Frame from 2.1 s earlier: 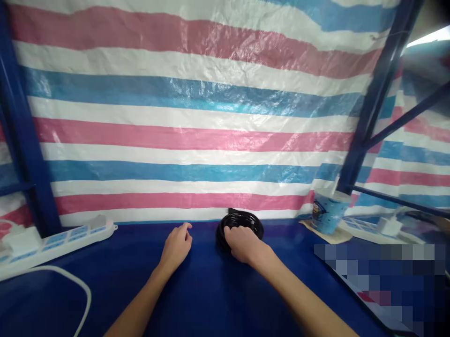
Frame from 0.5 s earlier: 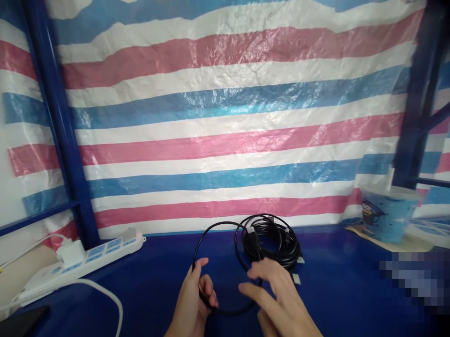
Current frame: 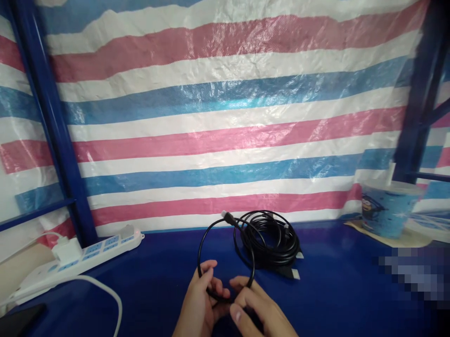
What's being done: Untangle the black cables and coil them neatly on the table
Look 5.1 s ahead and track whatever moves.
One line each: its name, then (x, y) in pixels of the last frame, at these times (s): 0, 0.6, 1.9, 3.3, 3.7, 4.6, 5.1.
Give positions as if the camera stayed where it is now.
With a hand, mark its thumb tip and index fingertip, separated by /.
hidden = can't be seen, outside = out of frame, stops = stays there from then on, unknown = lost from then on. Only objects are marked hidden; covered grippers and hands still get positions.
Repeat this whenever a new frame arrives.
black HDMI cable: (226, 259) (240, 269) (243, 301) (233, 300) (234, 305) (215, 279) (235, 282)
left hand: (212, 266)/(215, 263) (208, 252)/(211, 238) (235, 278)/(237, 283) (219, 261)/(223, 285) (226, 278)/(198, 308) (189, 254)/(189, 294) (214, 261)/(211, 304)
right hand: (233, 295)/(234, 306) (245, 267)/(237, 254) (249, 282)/(242, 286) (246, 287)/(247, 312) (242, 308)/(249, 336) outside/(219, 322) (252, 274)/outside

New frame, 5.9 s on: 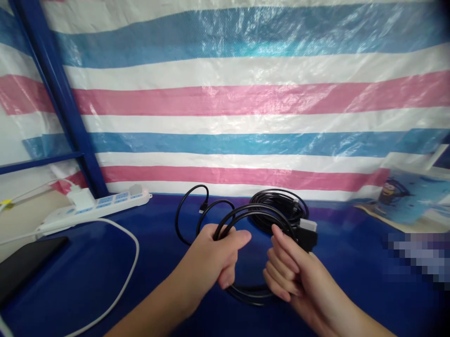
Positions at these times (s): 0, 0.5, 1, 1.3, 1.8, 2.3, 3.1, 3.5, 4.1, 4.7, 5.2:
black HDMI cable: (252, 250) (251, 251) (251, 251) (252, 249) (255, 254) (258, 251) (257, 258) (257, 257) (271, 275) (271, 274) (264, 262)
left hand: (247, 232)/(226, 256) (218, 223)/(220, 225) (244, 222)/(250, 232) (250, 234)/(259, 243) (241, 232)/(250, 233) (228, 232)/(218, 204) (253, 245)/(260, 253) (257, 235)/(264, 263) (259, 239)/(255, 256) (256, 248)/(253, 269) (247, 244)/(260, 242)
right hand: (273, 228)/(294, 270) (268, 230)/(287, 276) (262, 227)/(263, 219) (263, 226)/(266, 203) (261, 225)/(255, 232) (267, 220)/(259, 224) (275, 239)/(263, 215) (259, 235)/(254, 227) (260, 246)/(259, 253) (266, 253)/(259, 276) (277, 224)/(269, 241)

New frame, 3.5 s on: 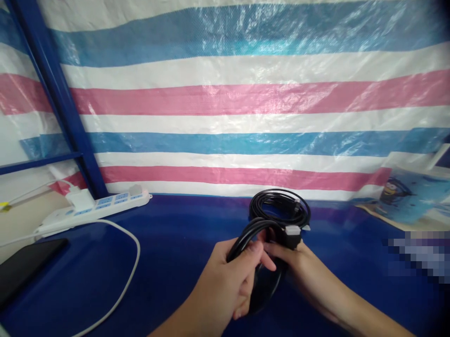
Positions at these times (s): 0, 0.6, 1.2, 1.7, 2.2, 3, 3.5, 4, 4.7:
black HDMI cable: (260, 260) (275, 279) (275, 278) (268, 266) (273, 269) (259, 266) (255, 255) (289, 285) (273, 272)
left hand: (260, 238)/(267, 267) (262, 242)/(258, 259) (259, 251)/(257, 273) (250, 247)/(263, 246) (253, 289)/(270, 309) (238, 229)/(245, 234) (229, 229)/(235, 229) (256, 276)/(263, 274) (240, 235)/(245, 234)
right hand: (262, 237)/(256, 228) (263, 248)/(262, 255) (269, 256)/(262, 279) (280, 226)/(272, 243) (289, 275)/(278, 298) (267, 294)/(257, 298) (272, 291)/(240, 277) (320, 219)/(292, 198) (292, 223)/(266, 252)

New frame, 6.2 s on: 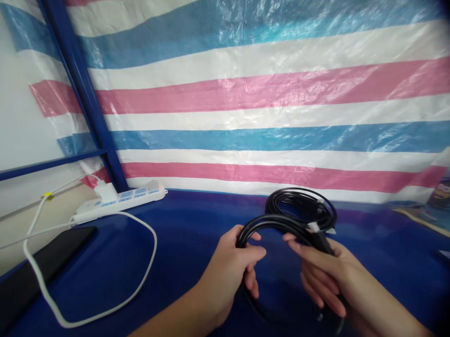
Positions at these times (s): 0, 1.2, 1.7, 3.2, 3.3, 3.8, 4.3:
black HDMI cable: (288, 271) (191, 210) (198, 211) (195, 212) stops
black HDMI cable: hidden hidden (304, 216) (308, 247) (298, 258) (263, 268) (272, 278)
left hand: (266, 247)/(260, 240) (180, 195)/(176, 192) (191, 195)/(193, 190) (259, 254)/(266, 246) (259, 247)/(260, 231) (249, 256)/(248, 237) (237, 246)/(238, 226)
right hand: (286, 238)/(309, 271) (285, 252)/(268, 241) (307, 228)/(297, 220) (319, 224)/(312, 203) (309, 228)/(302, 211) (288, 273)/(270, 243) (286, 237)/(275, 235)

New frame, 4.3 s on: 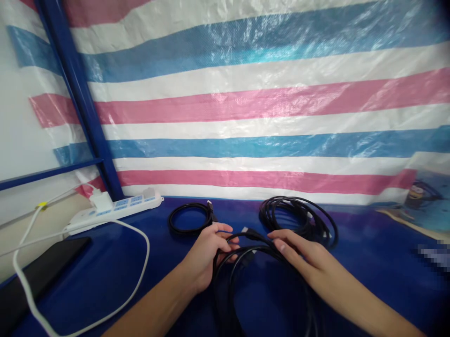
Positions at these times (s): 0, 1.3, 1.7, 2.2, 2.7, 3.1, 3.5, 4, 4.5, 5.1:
black HDMI cable: (264, 281) (242, 237) (249, 247) (252, 250) (243, 250) (246, 248) (240, 244) (252, 262) (252, 268) (263, 279)
left hand: (230, 251)/(232, 231) (218, 208)/(226, 216) (226, 213)/(230, 225) (229, 222)/(227, 235) (225, 223)/(224, 226) (227, 220)/(230, 223) (220, 218)/(224, 221) (231, 225)/(232, 231) (226, 242)/(229, 237) (221, 218)/(229, 205)
right hand: (275, 239)/(267, 238) (275, 257)/(270, 223) (265, 262)/(269, 261) (274, 247)/(272, 262) (267, 265)/(260, 234) (273, 241)/(269, 226) (261, 289)/(274, 296) (267, 301)/(270, 304) (309, 226)/(321, 246) (287, 260)/(309, 287)

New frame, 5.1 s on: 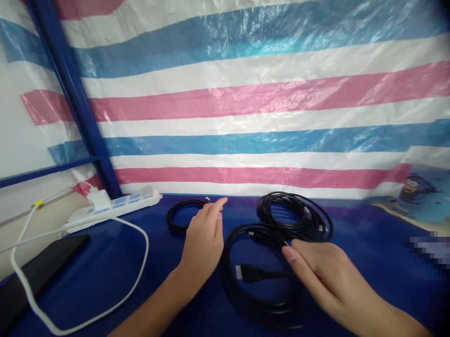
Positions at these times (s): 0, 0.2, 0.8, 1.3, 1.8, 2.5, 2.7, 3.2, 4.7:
black HDMI cable: (260, 271) (270, 277) (260, 250) (240, 277) (238, 274) (252, 286) (250, 281) (273, 249) (274, 266)
left hand: (219, 213)/(227, 200) (262, 250)/(267, 228) (243, 221)/(253, 259) (232, 227)/(250, 242) (247, 241)/(260, 267) (255, 244)/(254, 267) (256, 238)/(255, 246) (253, 227)/(259, 257) unknown
right hand: (282, 252)/(304, 277) (281, 261)/(299, 286) (294, 231)/(281, 255) (274, 287)/(255, 241) (275, 323)/(251, 267) (274, 286)/(242, 251) (269, 274)/(244, 255) (289, 222)/(285, 205) (279, 285)/(267, 268)

